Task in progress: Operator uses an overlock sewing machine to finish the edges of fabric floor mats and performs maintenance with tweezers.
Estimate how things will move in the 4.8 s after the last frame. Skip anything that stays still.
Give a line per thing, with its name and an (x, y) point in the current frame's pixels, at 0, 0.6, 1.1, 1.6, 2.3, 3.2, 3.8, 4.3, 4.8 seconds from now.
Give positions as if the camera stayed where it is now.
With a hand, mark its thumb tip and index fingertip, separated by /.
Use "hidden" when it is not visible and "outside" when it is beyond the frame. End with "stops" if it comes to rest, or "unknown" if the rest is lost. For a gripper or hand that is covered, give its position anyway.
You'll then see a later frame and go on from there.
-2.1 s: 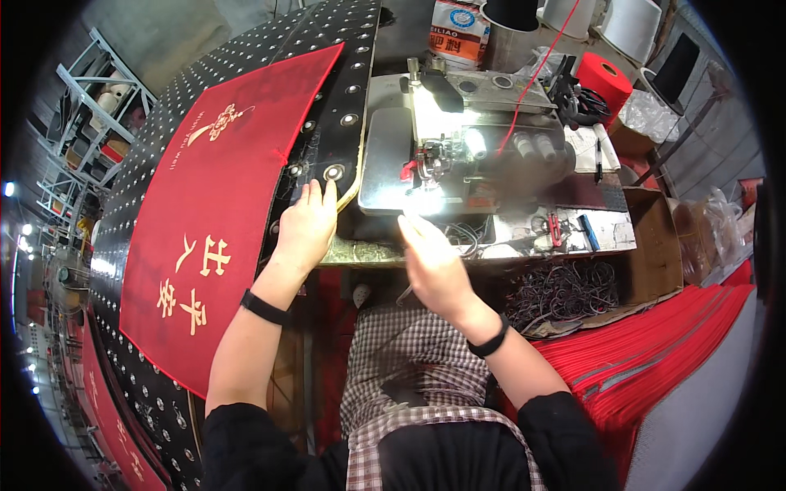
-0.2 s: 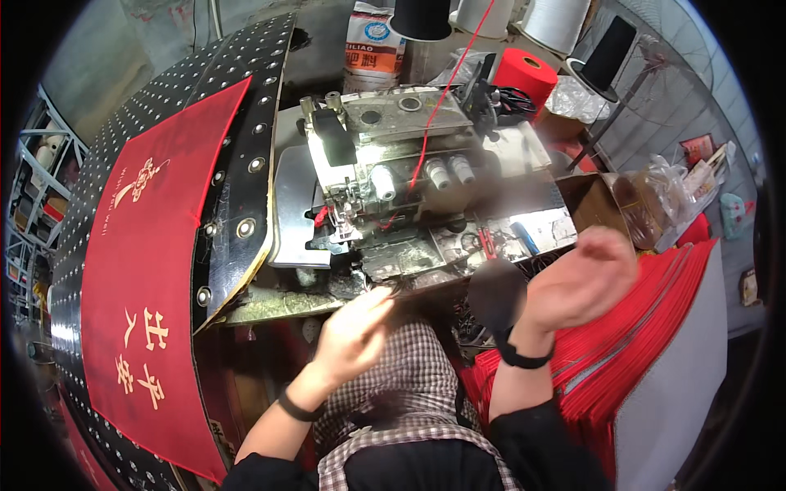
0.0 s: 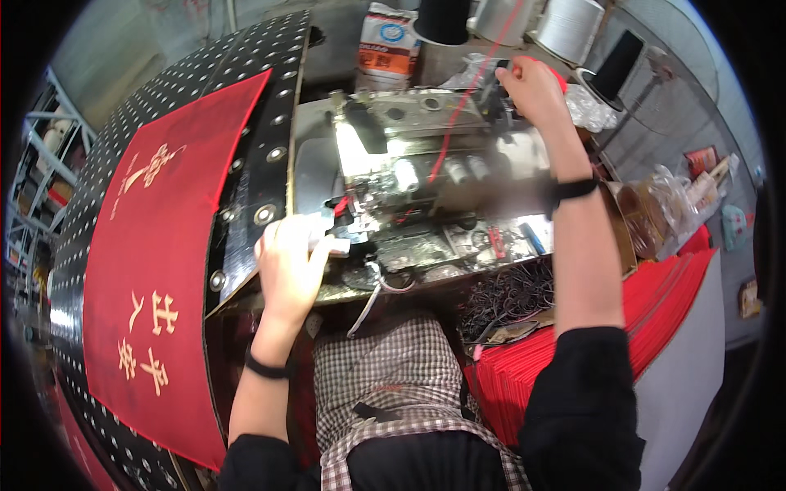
metal tweezers: (505, 74) (609, 116) (557, 207) (519, 222) (520, 227) (366, 237) hidden hidden (401, 314)
red thread chain: (341, 205) (325, 194) (282, 180) (324, 198) (324, 198) (324, 198) (324, 198) (324, 198) (339, 197)
silver hinged cloth plate: (316, 190) (300, 181) stops
left hand: (325, 241)/(316, 222) (315, 193)/(313, 189) (271, 179)/(275, 170) (333, 203)/(332, 199) (341, 202)/(340, 195) (326, 110)/(329, 110) (326, 110)/(320, 114) (290, 108)/(293, 110) (341, 209)/(338, 197)
right hand: (500, 72)/(515, 72) (650, 125)/(630, 116) (543, 195)/(541, 191) (519, 176)/(516, 173) (528, 185)/(523, 178) (374, 239)/(365, 225) (361, 235)/(357, 232) (276, 243)/(277, 241) (391, 314)/(388, 297)

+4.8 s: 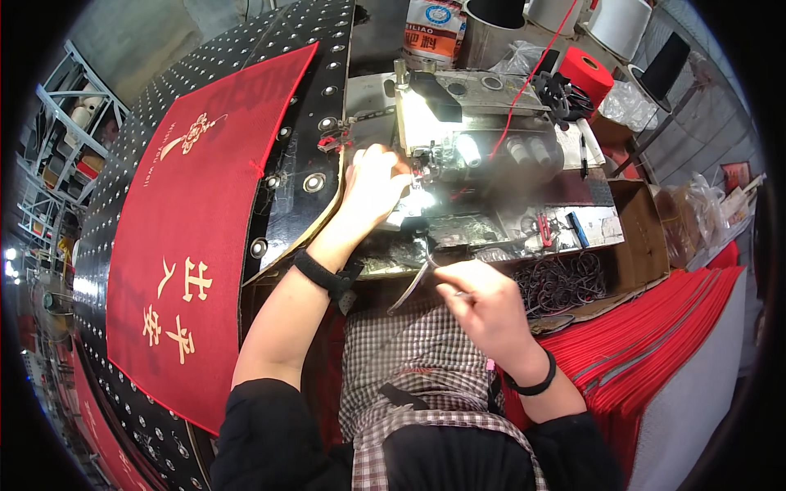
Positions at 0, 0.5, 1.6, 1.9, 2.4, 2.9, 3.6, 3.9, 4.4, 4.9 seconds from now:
metal tweezers: (457, 292) (488, 252) hidden hidden hidden (580, 205) (456, 211) (471, 229) (485, 227) (563, 243)
red thread chain: (400, 169) (400, 174) (409, 181) (403, 182) (396, 180) (394, 186) (395, 188) (396, 189) (398, 180) (404, 186)
left hand: (400, 182)/(399, 170) (396, 179)/(392, 176) (395, 186)/(402, 177) (391, 187)/(399, 177) (381, 184)/(384, 179) (376, 190)/(379, 185) (393, 213)/(399, 204) (386, 194)/(388, 188) (383, 184)/(382, 182) (389, 195)/(387, 193)
right hand: (447, 291)/(446, 274) (479, 256)/(474, 249) (587, 159)/(580, 156) (564, 145)/(552, 152) (564, 150)/(552, 155) (624, 167)/(595, 171) (457, 224)/(458, 204) (457, 228)/(458, 209) (480, 228)/(478, 211) (545, 221)/(533, 224)

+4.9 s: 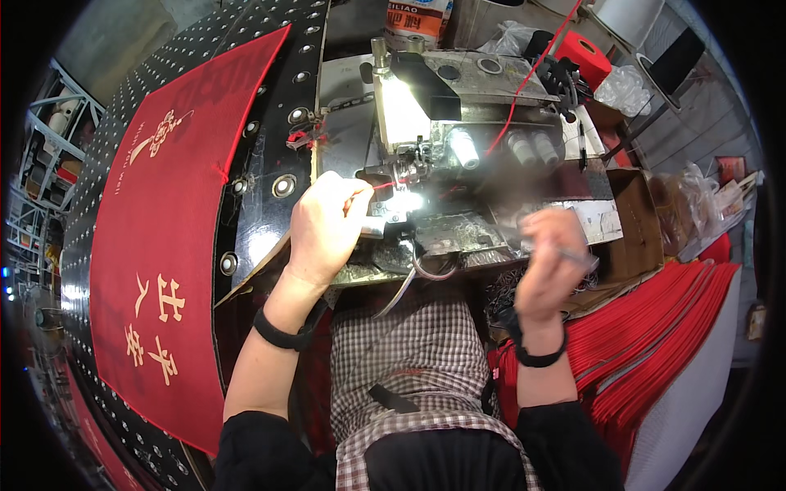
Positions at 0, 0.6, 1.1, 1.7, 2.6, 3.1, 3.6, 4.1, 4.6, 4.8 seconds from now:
red thread chain: (382, 185) (383, 188) (388, 189) (387, 188) (394, 189) (396, 175) (376, 197) (383, 167) (354, 167) (349, 165)
left hand: (366, 196)/(363, 194) (360, 201)/(362, 198) (362, 198)/(359, 191) (365, 192)/(358, 190) (378, 194)/(377, 198) (349, 167)/(357, 169) (360, 209)/(354, 196) (359, 167)/(350, 178) (324, 164)/(313, 168) (322, 165)/(314, 164)
right hand: (546, 229)/(531, 230) (552, 134)/(539, 134) (552, 143)/(543, 133) (552, 140)/(540, 133) (550, 142)/(541, 133) (553, 141)/(545, 134) (556, 139)/(549, 133) (558, 141)/(547, 127) (555, 140)/(546, 129) (594, 136)/(589, 154)

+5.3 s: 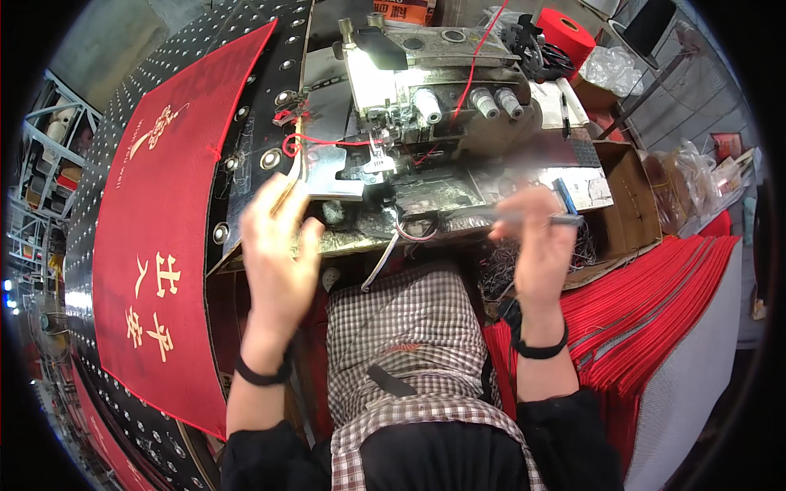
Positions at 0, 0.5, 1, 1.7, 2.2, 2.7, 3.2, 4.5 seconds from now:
metal tweezers: (536, 220) (468, 185) (423, 165) (469, 257) (467, 185) (452, 173) (453, 174) (456, 184)
left hand: (311, 226)/(302, 186) (403, 297)/(403, 276) (378, 300)/(379, 280) (416, 277)/(421, 263) (384, 260)/(388, 231) (380, 273)/(382, 247) (376, 276)/(380, 250) (382, 270)/(386, 243)
right hand: (536, 196)/(508, 210) (460, 184)/(467, 193) (424, 169)/(437, 171) (450, 265)/(440, 250) (438, 184)/(437, 170) (433, 178)/(432, 167) (429, 178)/(428, 165) (435, 183)/(432, 167)

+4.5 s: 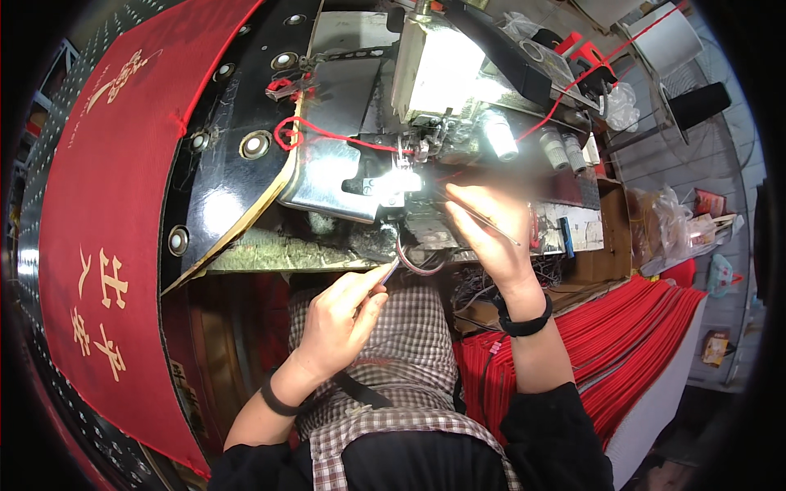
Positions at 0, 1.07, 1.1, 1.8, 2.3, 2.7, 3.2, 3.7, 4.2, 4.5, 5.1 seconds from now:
metal tweezers: (479, 216) (566, 200) (583, 202) (633, 254) (641, 253) (642, 251) (654, 253) (674, 269) (725, 319) (720, 306) (595, 213)
left hand: (378, 296)/(386, 266) (411, 231)/(417, 210) (410, 222)/(418, 201) (398, 195)/(394, 198) (398, 189)/(396, 186) (398, 199)/(392, 199) (405, 205)/(418, 197) (397, 214)/(407, 205) (335, 245)/(329, 246) (292, 239)/(287, 244) (221, 340)/(226, 337)
right hand: (455, 209)/(456, 190) (498, 185)/(490, 179) (504, 183)/(496, 176) (563, 216)/(558, 203) (580, 216)/(576, 205) (579, 216)/(574, 205) (576, 214)/(570, 202) (580, 220)/(572, 210) (623, 241)/(608, 230) (642, 227)/(627, 215) (573, 209)/(572, 196)

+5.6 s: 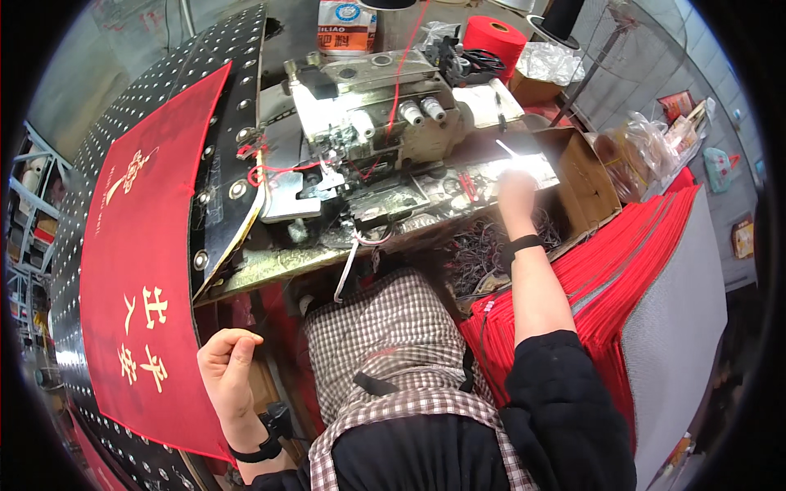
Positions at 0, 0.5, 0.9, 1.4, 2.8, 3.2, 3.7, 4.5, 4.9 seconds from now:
metal tweezers: (508, 151) (508, 151) (508, 151) (508, 151) (524, 151) (523, 153) (331, 125) (322, 153) (393, 178)
blue lighter: hidden (417, 253) (389, 284) (381, 291) (485, 168) stops
black sewing machine lamp: (317, 82) (317, 82) (317, 82) (317, 82) (317, 82) (317, 82) (317, 89) (316, 93) (319, 106)
left hand: (249, 338)/(255, 340) (327, 303)/(340, 301) (376, 327)/(379, 328) (386, 324)/(389, 322) (348, 258)/(348, 246) (348, 240)/(350, 236) (349, 250)/(351, 245) (352, 251)/(355, 246) (343, 246)/(347, 243)
right hand: (505, 179)/(507, 175) (416, 232)/(402, 229) (393, 255)/(392, 290) (386, 267)/(388, 295) (533, 163)/(536, 161) (494, 155)/(479, 159) (344, 119)/(320, 93) (355, 132)/(322, 100) (394, 129)/(384, 109)

